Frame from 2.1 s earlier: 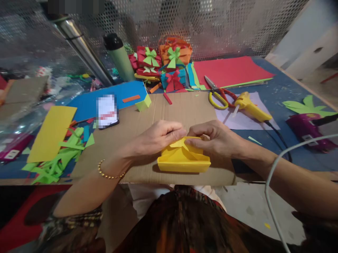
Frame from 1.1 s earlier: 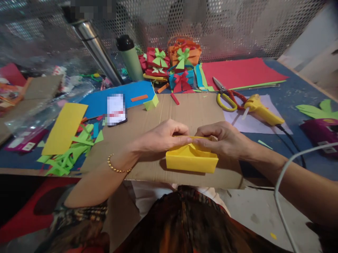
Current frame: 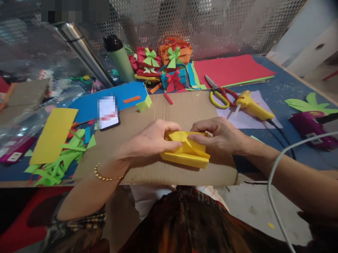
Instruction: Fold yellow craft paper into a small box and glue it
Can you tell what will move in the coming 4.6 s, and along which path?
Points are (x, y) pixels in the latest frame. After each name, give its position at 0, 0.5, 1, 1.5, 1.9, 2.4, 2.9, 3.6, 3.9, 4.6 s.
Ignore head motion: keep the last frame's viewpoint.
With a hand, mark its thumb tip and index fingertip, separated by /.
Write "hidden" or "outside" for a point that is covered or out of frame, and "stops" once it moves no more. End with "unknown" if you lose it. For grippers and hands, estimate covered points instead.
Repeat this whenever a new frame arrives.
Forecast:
folded yellow paper box: (186, 150) (197, 129) (194, 131) (189, 126) (190, 130) (189, 135) (187, 136) (186, 132) (186, 131) (186, 128)
left hand: (182, 145)/(182, 145) (191, 138)/(192, 111) (194, 133)/(191, 122) (190, 127)/(186, 119) (196, 130)/(186, 119) (191, 126)/(180, 127) (192, 129)/(180, 129) (191, 129)/(186, 124) (191, 128)/(185, 125) (187, 123)/(182, 120)
right hand: (187, 136)/(197, 144) (201, 115)/(202, 122) (193, 123)/(201, 128) (194, 119)/(198, 125) (191, 123)/(197, 125) (190, 127)/(193, 130) (185, 133)/(190, 130) (190, 124)/(190, 122) (188, 130)/(192, 125) (189, 122)/(188, 122)

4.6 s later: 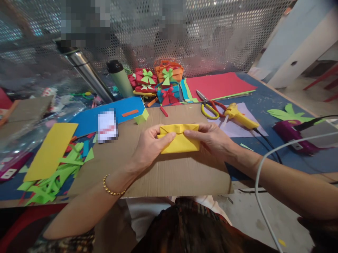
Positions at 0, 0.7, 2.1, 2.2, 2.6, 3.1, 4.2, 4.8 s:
folded yellow paper box: (180, 139) (179, 141) (179, 143) (180, 144) (178, 149) (177, 146) (182, 145) (181, 151)
left hand: (181, 135)/(176, 132) (176, 138)/(178, 134) (175, 139)/(180, 133) (177, 138)/(181, 133) (181, 141)/(178, 148) (177, 136)/(173, 144) (178, 134)/(170, 145) (181, 141)/(176, 151)
right hand: (182, 134)/(181, 134) (183, 137)/(178, 134) (183, 136)/(186, 142) (183, 136)/(187, 143) (180, 141)/(185, 149) (181, 136)/(194, 146) (182, 136)/(200, 146) (179, 142)/(198, 149)

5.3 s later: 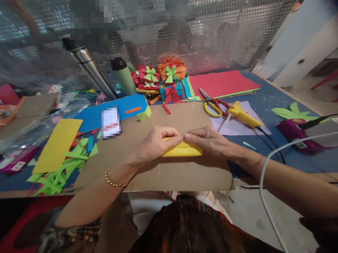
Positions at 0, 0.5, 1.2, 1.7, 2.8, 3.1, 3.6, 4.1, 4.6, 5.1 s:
folded yellow paper box: (182, 148) (182, 147) (183, 149) (184, 145) (182, 147) (182, 148) (181, 145) (180, 144) (182, 141) (183, 139)
left hand: (185, 138)/(179, 147) (183, 137)/(178, 146) (186, 137)/(178, 147) (180, 138)/(172, 146) (184, 135)/(177, 145) (183, 136)/(176, 148) (180, 134)/(175, 144) (180, 135)/(175, 145) (181, 127)/(170, 141) (177, 128)/(167, 140)
right hand: (183, 135)/(198, 147) (182, 135)/(200, 145) (180, 136)/(200, 146) (182, 135)/(201, 145) (182, 134)/(199, 145) (181, 137)/(198, 146) (184, 129)/(195, 142) (181, 134)/(195, 143) (184, 131)/(196, 142) (184, 129)/(192, 140)

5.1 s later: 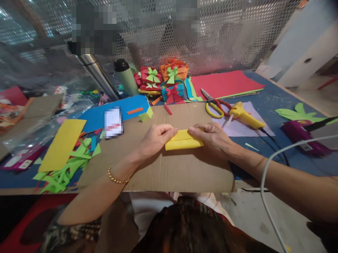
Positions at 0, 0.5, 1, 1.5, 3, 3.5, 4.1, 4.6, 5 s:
folded yellow paper box: (184, 140) (184, 137) (183, 144) (182, 140) (184, 140) (182, 135) (178, 134) (174, 138) (173, 136)
left hand: (178, 129)/(168, 140) (173, 127)/(166, 135) (183, 137)/(177, 144) (180, 133)/(175, 141) (179, 134)/(172, 142) (177, 138)/(183, 123) (176, 124)/(175, 129) (177, 129)/(173, 136) (175, 126)/(173, 136)
right hand: (185, 130)/(193, 141) (188, 128)/(195, 139) (185, 133)/(198, 145) (182, 141)/(184, 142) (192, 127)/(201, 139) (189, 124)/(192, 136) (182, 141)/(182, 132) (183, 143)/(184, 131) (185, 138)/(178, 127)

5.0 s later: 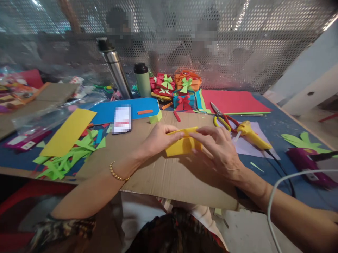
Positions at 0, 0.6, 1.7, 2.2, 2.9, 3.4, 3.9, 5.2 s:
folded yellow paper box: (183, 142) (181, 141) (181, 141) (187, 145) (191, 145) (183, 157) (183, 144) (183, 139)
left hand: (186, 133)/(182, 142) (183, 135)/(187, 139) (187, 136)/(183, 137) (189, 144)/(189, 131) (187, 143)/(187, 138) (189, 146)/(184, 134) (179, 140)/(179, 129) (72, 135)/(55, 139)
right hand: (195, 147)/(189, 134) (194, 151)/(187, 151) (201, 138)/(197, 126) (195, 141)/(196, 141) (223, 116)/(212, 120) (193, 158)/(191, 156) (192, 156)/(194, 157) (190, 162)/(195, 163)

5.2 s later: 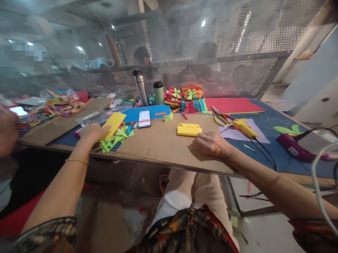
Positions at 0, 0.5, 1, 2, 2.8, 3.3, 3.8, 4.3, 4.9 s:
long yellow paper sheet: (112, 125) (110, 111) (189, 134) (184, 149) (183, 149) (182, 149) (184, 150) stops
left hand: (113, 127)/(103, 129) (108, 120)/(104, 119) (176, 143)/(177, 145) (164, 149)/(164, 153) (165, 144)/(166, 140) (163, 144)/(165, 140) stops
right hand: (194, 141)/(198, 145) (197, 144)/(199, 148) (205, 148)/(208, 129) (205, 154)/(201, 155) (206, 147)/(206, 145) stops

